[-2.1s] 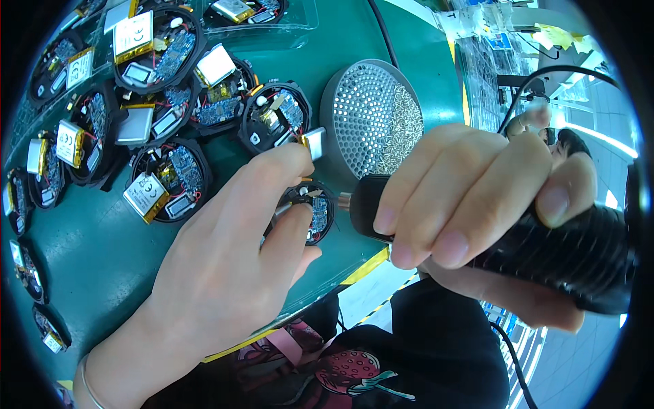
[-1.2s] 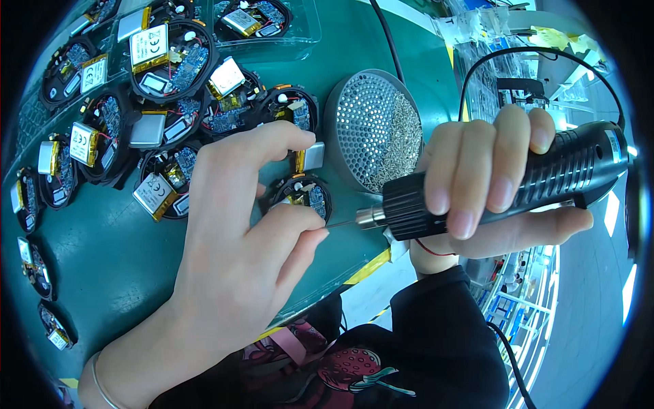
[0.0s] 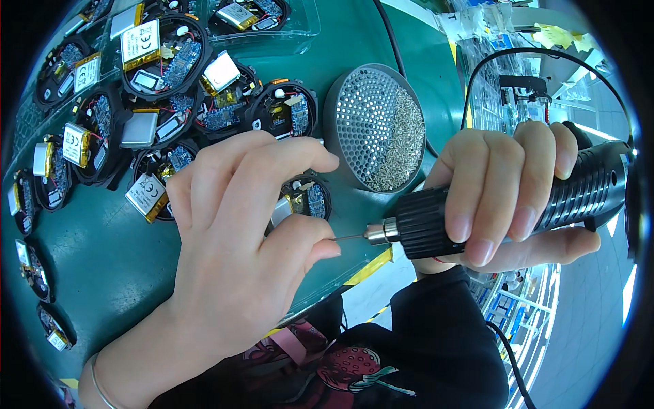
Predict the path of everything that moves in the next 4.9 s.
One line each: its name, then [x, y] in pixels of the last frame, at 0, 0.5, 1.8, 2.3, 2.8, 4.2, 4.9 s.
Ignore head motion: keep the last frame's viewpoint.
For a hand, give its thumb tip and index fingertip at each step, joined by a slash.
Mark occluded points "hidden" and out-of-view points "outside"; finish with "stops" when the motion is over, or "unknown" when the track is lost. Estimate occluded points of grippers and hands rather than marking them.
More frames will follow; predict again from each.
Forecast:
black electric screwdriver: [511, 202] [507, 224] [529, 170] [532, 146] [526, 149] [533, 163] [534, 137]
round black watch case with battery: [301, 202] [301, 202] [301, 202] [301, 202] [284, 191] [223, 184] [223, 184]
round black watch case with CE-marked battery: [161, 179] [161, 179] [153, 180] [174, 226] [316, 236] [316, 203] [316, 203]
left hand: [319, 251]/[305, 235] [325, 259]/[319, 230] [287, 223]/[305, 163] [204, 310]/[214, 286] [326, 285]/[337, 264] outside unknown
right hand: [593, 250]/[570, 170] [586, 289]/[570, 196] unknown

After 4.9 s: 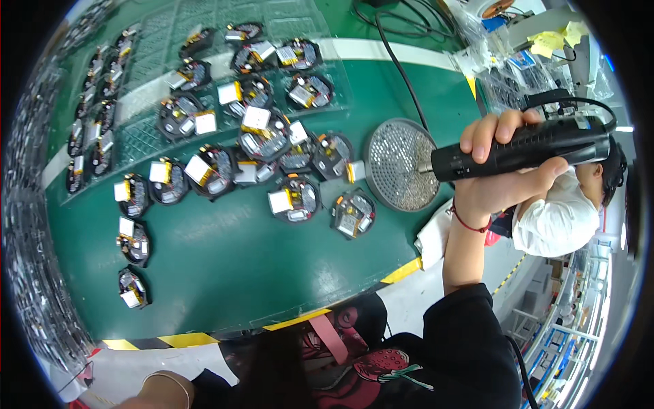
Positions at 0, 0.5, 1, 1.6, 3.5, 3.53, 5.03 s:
black electric screwdriver: [519, 148] [514, 145] [520, 148] [517, 158] [482, 194] [482, 195] [489, 209]
round black watch case with CE-marked battery: [353, 214] [353, 214] [353, 214] [307, 218] hidden hidden hidden
round black watch case with battery: [168, 181] [172, 195] [320, 281] [347, 240] [355, 213] stops
round black watch case with battery: [133, 194] [132, 200] [266, 266] [257, 256] [246, 252] stops
right hand: [569, 183]/[532, 111] [564, 164]/[523, 105] [571, 177]/[526, 108] [578, 205]/[535, 118] [564, 244]/[521, 154] [567, 238]/[521, 152] [576, 223]/[537, 155]

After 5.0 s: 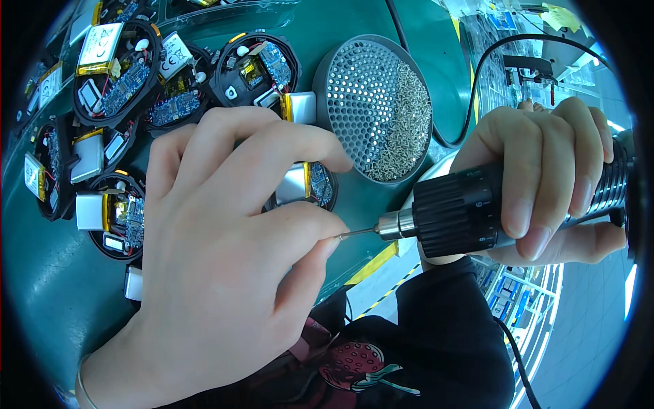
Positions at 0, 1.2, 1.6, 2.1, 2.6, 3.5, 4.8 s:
black electric screwdriver: [521, 199] [496, 190] [501, 189] [501, 192] [522, 163] [527, 173] [528, 176]
round black watch case with battery: [305, 186] [298, 190] [302, 188] [301, 192] [309, 191] [297, 170] [301, 169]
left hand: [303, 244]/[320, 231] [275, 242]/[301, 189] [281, 239]/[311, 182] [277, 231]/[287, 176] [275, 224]/[303, 164] [321, 235]/[291, 221] [299, 196]/[318, 157]
right hand: [621, 256]/[606, 156] [576, 332]/[615, 165] [576, 343]/[618, 164] unknown

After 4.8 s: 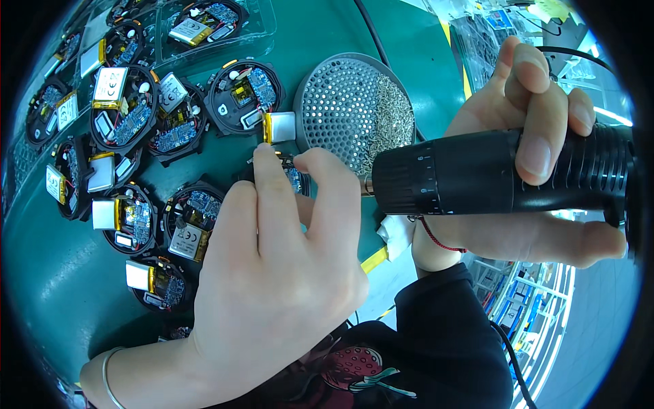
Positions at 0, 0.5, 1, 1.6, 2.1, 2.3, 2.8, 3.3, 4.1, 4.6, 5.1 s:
black electric screwdriver: [501, 172] [503, 168] [476, 170] [464, 211] [516, 124] [514, 124] [499, 109] [509, 152] [495, 173] [518, 148] [515, 158]
round black watch case with battery: [281, 179] [292, 187] [278, 183] [288, 184] [245, 171] [245, 171] [245, 171] [245, 171] [245, 171] [229, 168] [193, 189]
round black watch case with CE-marked battery: [178, 330] hidden hidden hidden hidden hidden [262, 278] [293, 216] [293, 216] [302, 239] [283, 219]
left hand: [281, 202]/[292, 168] [253, 198]/[259, 190] [260, 236]/[256, 197] [258, 223]/[257, 192] [230, 252]/[220, 226] [231, 368]/[198, 354] [266, 320]/[265, 297] [288, 223]/[277, 177] [276, 228]/[292, 212] [295, 274]/[271, 240] [288, 262]/[281, 220]
right hand: [594, 266]/[590, 132] [592, 267]/[587, 130] [564, 303]/[576, 117] [551, 337]/[574, 161] [599, 212]/[577, 88] [596, 242]/[563, 78] [607, 196]/[550, 59] [604, 214]/[577, 112] [605, 237]/[580, 132] [611, 198]/[582, 124] [612, 209]/[591, 132]

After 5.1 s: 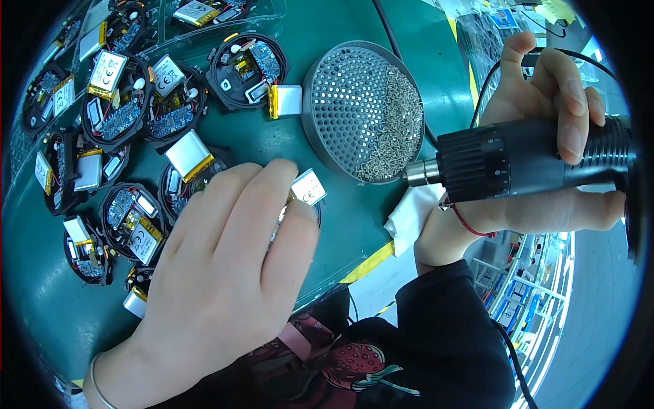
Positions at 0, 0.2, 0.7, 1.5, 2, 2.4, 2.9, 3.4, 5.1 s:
black electric screwdriver: [529, 156] [512, 199] [482, 235] [458, 272] [537, 129] [524, 113] [526, 175] hidden [493, 171]
round black watch case with CE-marked battery: [291, 213] [291, 209] [296, 206] [298, 194] [297, 199] [302, 201] [304, 202] stops
left hand: [296, 258]/[290, 213] [296, 257]/[307, 207] [297, 255]/[298, 213] [270, 222]/[259, 228] [297, 248]/[308, 241] [289, 248]/[303, 225] [291, 247]/[304, 205] [290, 245]/[305, 199] [303, 242]/[311, 208]
right hand: [619, 213]/[604, 136] [612, 267]/[617, 186] [529, 348]/[565, 272] outside/[537, 353] [609, 241]/[591, 110] [598, 236]/[570, 70] [608, 266]/[608, 163] unknown

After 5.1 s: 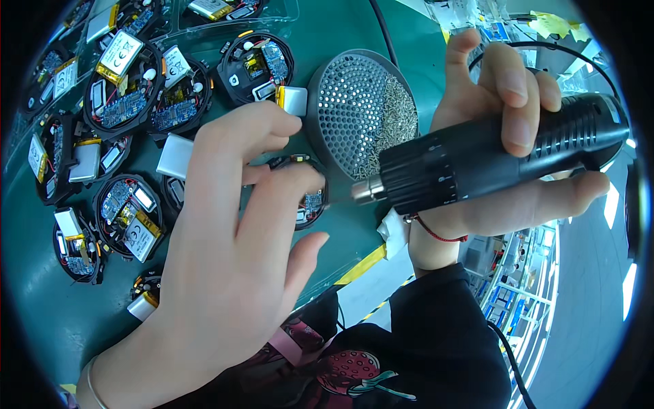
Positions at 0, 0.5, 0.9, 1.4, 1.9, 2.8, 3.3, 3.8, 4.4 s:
black electric screwdriver: [496, 155] [506, 160] [505, 172] [498, 176] [515, 165] [515, 143] [517, 152] [524, 161] [514, 166]
round black watch case with CE-marked battery: [298, 191] [292, 177] [293, 176] [297, 179] [305, 168] [268, 169] stops
round black watch case with CE-marked battery: hidden hidden hidden hidden hidden [171, 306] [292, 235] stops
left hand: [292, 233]/[304, 188] [297, 218]/[300, 210] [299, 226]/[307, 186] [290, 225]/[309, 158] [286, 213]/[304, 138] [250, 356]/[244, 329] [303, 222]/[283, 185] [266, 216]/[280, 202] [279, 226]/[294, 211]
right hand: [598, 216]/[572, 124] [605, 205]/[577, 118] [608, 246]/[591, 133] [587, 295]/[588, 151] [589, 302]/[592, 139] [606, 212]/[582, 111] [604, 214]/[580, 115] [610, 221]/[590, 127] [613, 207]/[590, 123]

